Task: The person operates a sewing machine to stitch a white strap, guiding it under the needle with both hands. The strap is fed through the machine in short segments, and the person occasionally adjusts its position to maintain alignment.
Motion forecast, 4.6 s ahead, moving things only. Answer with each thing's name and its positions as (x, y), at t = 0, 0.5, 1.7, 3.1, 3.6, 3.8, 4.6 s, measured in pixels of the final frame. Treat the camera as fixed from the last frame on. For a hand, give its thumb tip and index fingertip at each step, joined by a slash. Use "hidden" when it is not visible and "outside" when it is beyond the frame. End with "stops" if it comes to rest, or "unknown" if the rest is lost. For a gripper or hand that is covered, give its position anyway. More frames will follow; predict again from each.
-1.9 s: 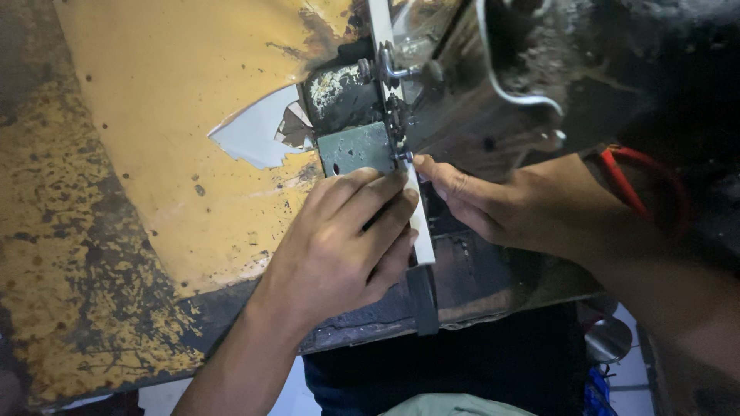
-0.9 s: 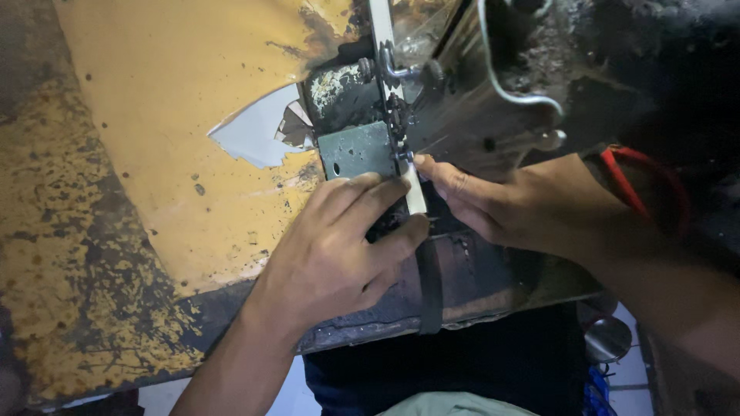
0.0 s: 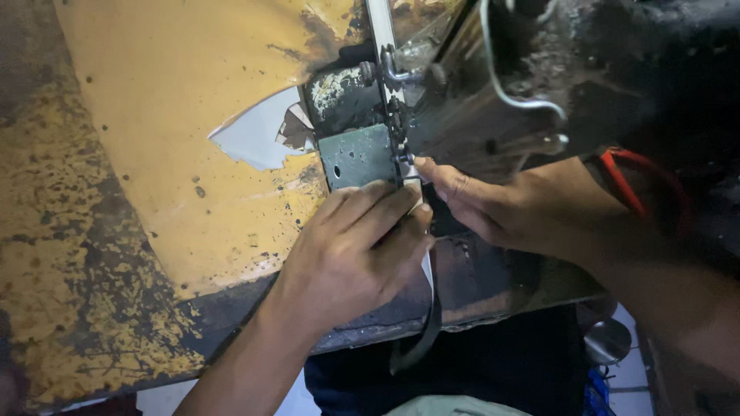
white strap: (414, 188) (419, 213) (421, 217) (417, 218) (416, 218) (414, 217) (412, 197)
left hand: (422, 240)/(422, 212) (421, 234)/(410, 190) (421, 241)/(413, 200) (413, 238)/(410, 200) (407, 235)/(406, 199) (389, 237)/(406, 196) (407, 248)/(416, 231)

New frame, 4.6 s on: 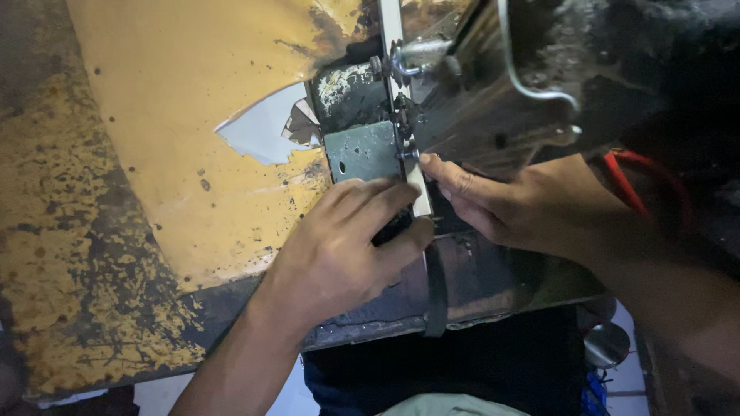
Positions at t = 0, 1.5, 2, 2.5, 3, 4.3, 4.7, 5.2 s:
white strap: (420, 196) (427, 210) (427, 212) (427, 211) (425, 212) (422, 215) (423, 210) (420, 194)
left hand: (414, 246)/(423, 230) (420, 229)/(420, 177) (422, 232)/(419, 195) (420, 229)/(420, 197) (421, 228)/(418, 190) (408, 223)/(416, 190) (391, 246)/(415, 194) (401, 247)/(422, 223)

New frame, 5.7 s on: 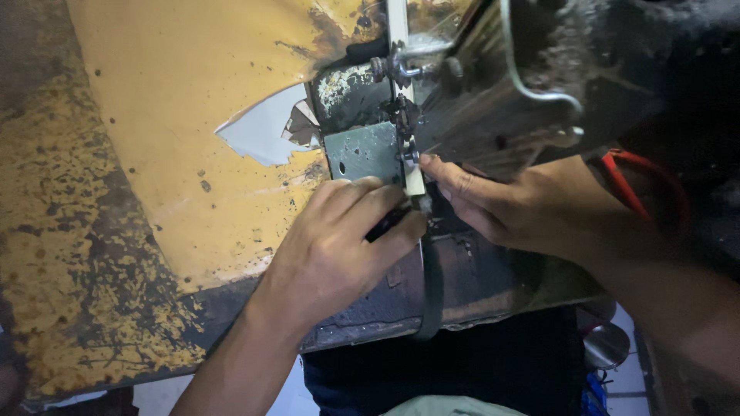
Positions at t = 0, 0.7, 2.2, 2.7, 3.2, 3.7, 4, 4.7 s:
white strap: (414, 185) (422, 212) stops
left hand: (402, 245)/(417, 222) (418, 237)/(416, 207) (415, 235)/(415, 190) (415, 231)/(413, 190) stops

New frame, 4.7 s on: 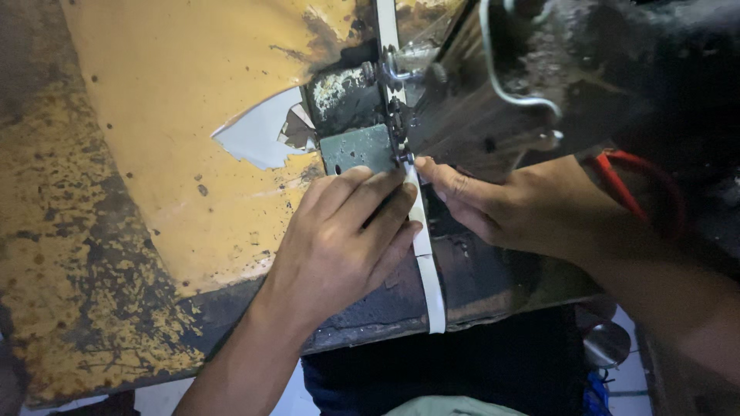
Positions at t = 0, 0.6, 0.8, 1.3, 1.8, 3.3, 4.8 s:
left hand: (414, 229)/(410, 191) (412, 228)/(410, 190) (410, 227)/(410, 188) (411, 229)/(409, 188) (419, 242)/(414, 203) (421, 249)/(420, 211) (418, 248)/(408, 196)

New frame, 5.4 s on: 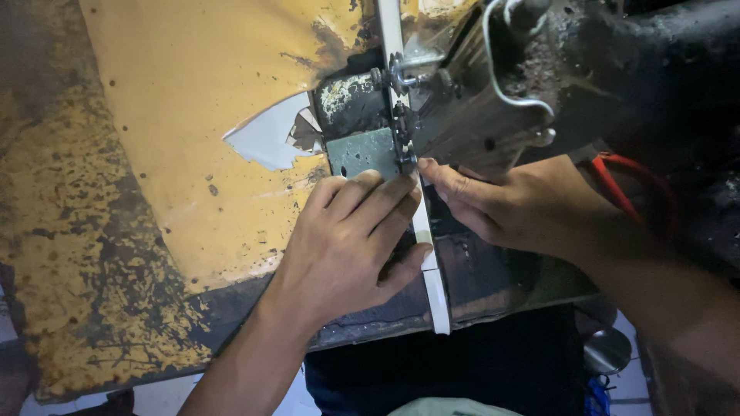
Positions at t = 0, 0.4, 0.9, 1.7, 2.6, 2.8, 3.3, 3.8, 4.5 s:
left hand: (422, 249)/(408, 203) (418, 245)/(412, 199) (420, 242)/(413, 200) (417, 239)/(407, 194) (421, 244)/(405, 186) (423, 245)/(407, 186) (430, 257)/(407, 191) (425, 254)/(407, 191) (427, 262)/(412, 202)

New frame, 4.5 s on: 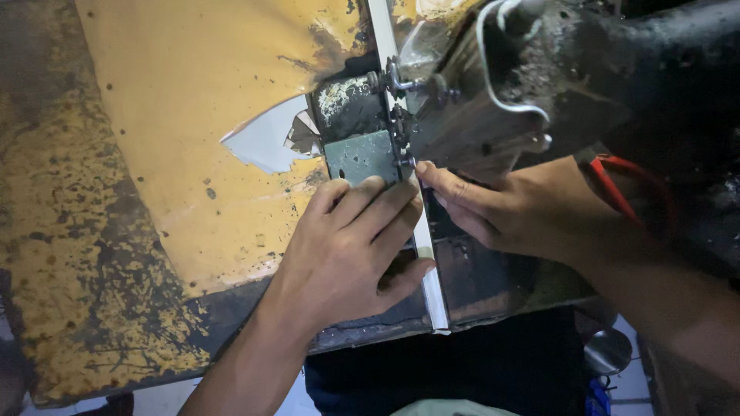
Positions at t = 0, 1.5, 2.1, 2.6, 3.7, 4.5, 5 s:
left hand: (429, 265)/(413, 205) (425, 265)/(413, 229) (427, 268)/(415, 230) (424, 257)/(412, 206) (423, 251)/(406, 198) (428, 276)/(415, 230) (424, 274)/(411, 229)

